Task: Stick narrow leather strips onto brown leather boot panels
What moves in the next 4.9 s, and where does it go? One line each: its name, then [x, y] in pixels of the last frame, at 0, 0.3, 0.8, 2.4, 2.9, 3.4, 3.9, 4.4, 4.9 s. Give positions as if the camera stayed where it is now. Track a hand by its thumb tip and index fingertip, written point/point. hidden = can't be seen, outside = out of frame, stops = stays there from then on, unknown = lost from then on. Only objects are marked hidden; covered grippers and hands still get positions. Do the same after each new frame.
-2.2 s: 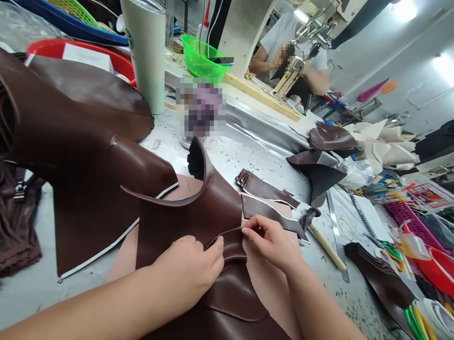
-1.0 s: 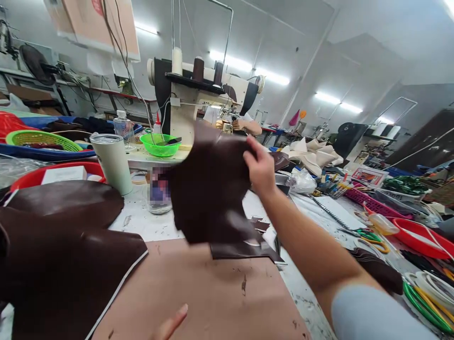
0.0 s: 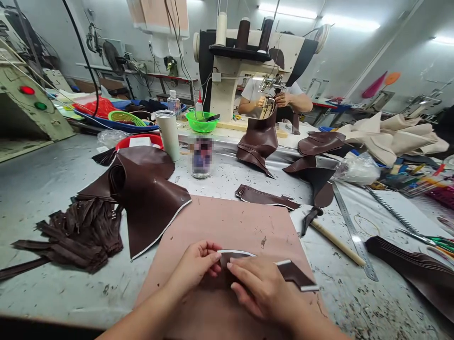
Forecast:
narrow taped leather side panel: [266, 269] [279, 312] [278, 320] [252, 297] [247, 314] [231, 321] [229, 325] [229, 323] [220, 320]
flared brown leather back strip: hidden hidden hidden hidden [430, 267] [241, 305] [210, 308] [220, 305] [229, 292]
left hand: [227, 252]/[222, 251] [232, 274]/[226, 270] [227, 283]/[230, 288] [206, 275]/[196, 278] [192, 291]/[192, 303] outside/[200, 315] outside/[200, 318] outside/[203, 314] outside/[212, 289]
right hand: [238, 281]/[224, 268] [230, 268]/[229, 271] [229, 276]/[227, 282] [410, 262]/[396, 249] [414, 268]/[408, 272] [231, 271]/[238, 278] [197, 281]/[208, 285] [201, 284]/[211, 281] [271, 245]/[244, 263]

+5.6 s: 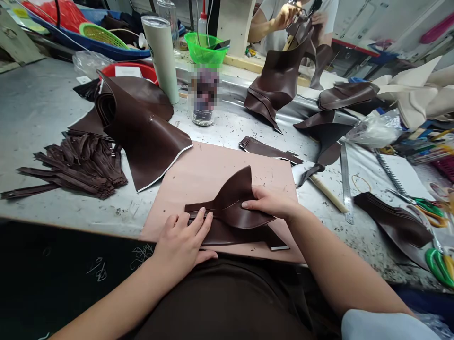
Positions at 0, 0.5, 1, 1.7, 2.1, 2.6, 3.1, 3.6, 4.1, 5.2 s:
narrow taped leather side panel: [231, 236] [243, 234] [264, 229] [214, 226] [190, 244] stops
flared brown leather back strip: [233, 205] [242, 202] [247, 200] [232, 203] [198, 214] stops
large brown leather boot panel: [148, 137] [148, 137] [148, 137] [148, 137] [142, 147] [124, 144] [195, 149] [205, 153] [204, 155] [207, 157]
left hand: [213, 253]/[212, 215] [224, 257]/[226, 216] [245, 262]/[246, 220] [268, 272]/[273, 226] [168, 214]/[173, 201] [133, 171]/[132, 165] [156, 168]/[145, 157] [167, 174]/[168, 169] [173, 183]/[173, 177] [177, 186]/[170, 180]
right hand: [240, 206]/[230, 197] [245, 205]/[240, 197] [254, 209]/[252, 194] [243, 176]/[247, 158] [175, 160]/[176, 152] [166, 155]/[156, 123] [219, 168]/[225, 146] [177, 185]/[174, 184] [179, 191]/[176, 193] [181, 197]/[178, 197]

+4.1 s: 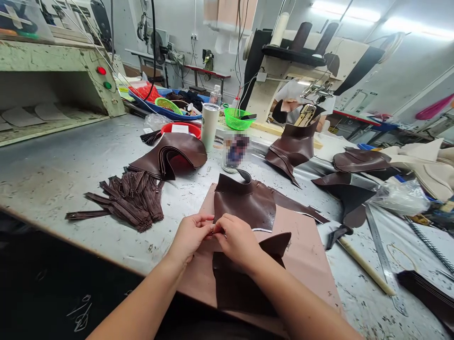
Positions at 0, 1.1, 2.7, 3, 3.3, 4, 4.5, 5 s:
narrow taped leather side panel: [241, 297] [241, 297] [255, 286] [247, 290] [247, 288] [249, 283] [245, 277] [253, 273]
flared brown leather back strip: [266, 253] [266, 253] [263, 263] [266, 265] [260, 266] [253, 275] [252, 277] [261, 268]
large brown leather boot panel: [245, 203] [248, 205] [246, 215] stops
left hand: [219, 226]/[215, 218] [224, 230]/[213, 222] [216, 299]/[230, 280] [219, 300]/[229, 281] [220, 303]/[228, 294] [226, 313]/[226, 277] [228, 313]/[226, 276] [227, 317]/[226, 275]
right hand: [217, 234]/[216, 235] [219, 240]/[218, 239] outside [238, 258]/[239, 254] [236, 267]/[243, 261] [233, 261]/[241, 262] [233, 258]/[241, 261] [265, 256]/[272, 247]

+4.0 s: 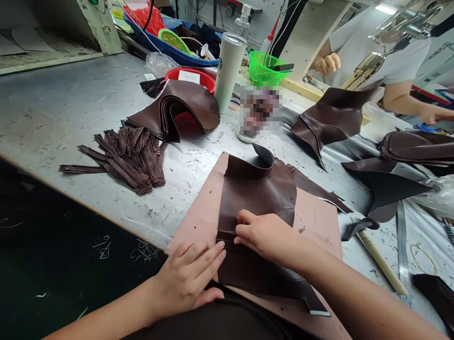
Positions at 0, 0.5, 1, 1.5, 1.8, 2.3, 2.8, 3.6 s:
narrow taped leather side panel: [259, 281] [256, 278] [258, 277] [251, 290] [261, 283] [263, 276] [270, 273] [260, 261]
flared brown leather back strip: [255, 255] [253, 256] [265, 248] [273, 259] [273, 248] [276, 244] stops
large brown leather boot panel: [257, 194] [257, 194] [257, 194] [257, 194] [257, 194] [257, 194] [256, 186] [255, 180]
left hand: [222, 288]/[226, 254] [224, 288]/[226, 252] [223, 289]/[226, 250] [225, 272]/[227, 246] [221, 274]/[232, 244] [237, 278]/[254, 235] [250, 241]/[255, 235] [262, 228]/[269, 226]
right hand: [235, 238]/[243, 240] [235, 235]/[243, 239] [272, 239]/[281, 230] [281, 234]/[288, 238] [282, 223]/[282, 226] [283, 218]/[286, 222] [280, 216]/[283, 220] [290, 208]/[302, 212]

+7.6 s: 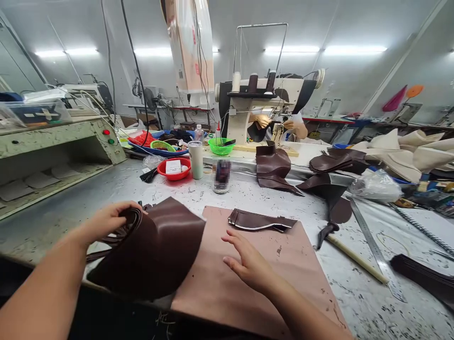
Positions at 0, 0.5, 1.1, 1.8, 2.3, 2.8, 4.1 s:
stack of large leather boot panels: [152, 247] [145, 257] [142, 263] stops
large brown leather boot panel: hidden hidden hidden [164, 264] [195, 264] [276, 324] [266, 327]
left hand: [131, 222]/[146, 219] [159, 215]/[149, 217] [148, 218]/[148, 216] [124, 279]/[129, 273] [147, 271]/[151, 273] [225, 291]/[226, 271] [225, 278]/[228, 279]
right hand: [227, 261]/[221, 240] [243, 283]/[237, 270] [236, 291]/[228, 283] [149, 314]/[147, 296] [231, 286]/[214, 270] [358, 335]/outside [231, 274]/[226, 278]

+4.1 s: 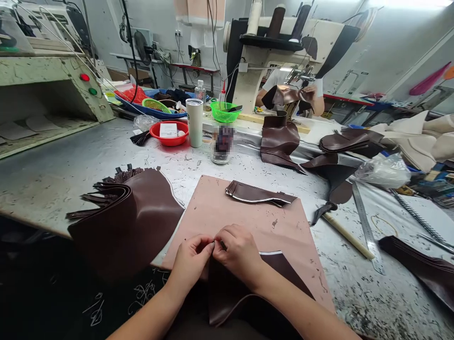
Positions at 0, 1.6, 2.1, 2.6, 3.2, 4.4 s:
large brown leather boot panel: [252, 288] [261, 274] [259, 278] [253, 278] [257, 279] [267, 281]
flared brown leather back strip: hidden [433, 260] [345, 250] [257, 240] [254, 240] [259, 223]
left hand: [215, 243]/[217, 244] [221, 243]/[222, 235] [218, 250]/[221, 244] [218, 252]/[222, 246] [212, 256]/[222, 248] [240, 260]/[238, 233]
right hand: [221, 240]/[216, 244] [407, 254]/[403, 247] unknown

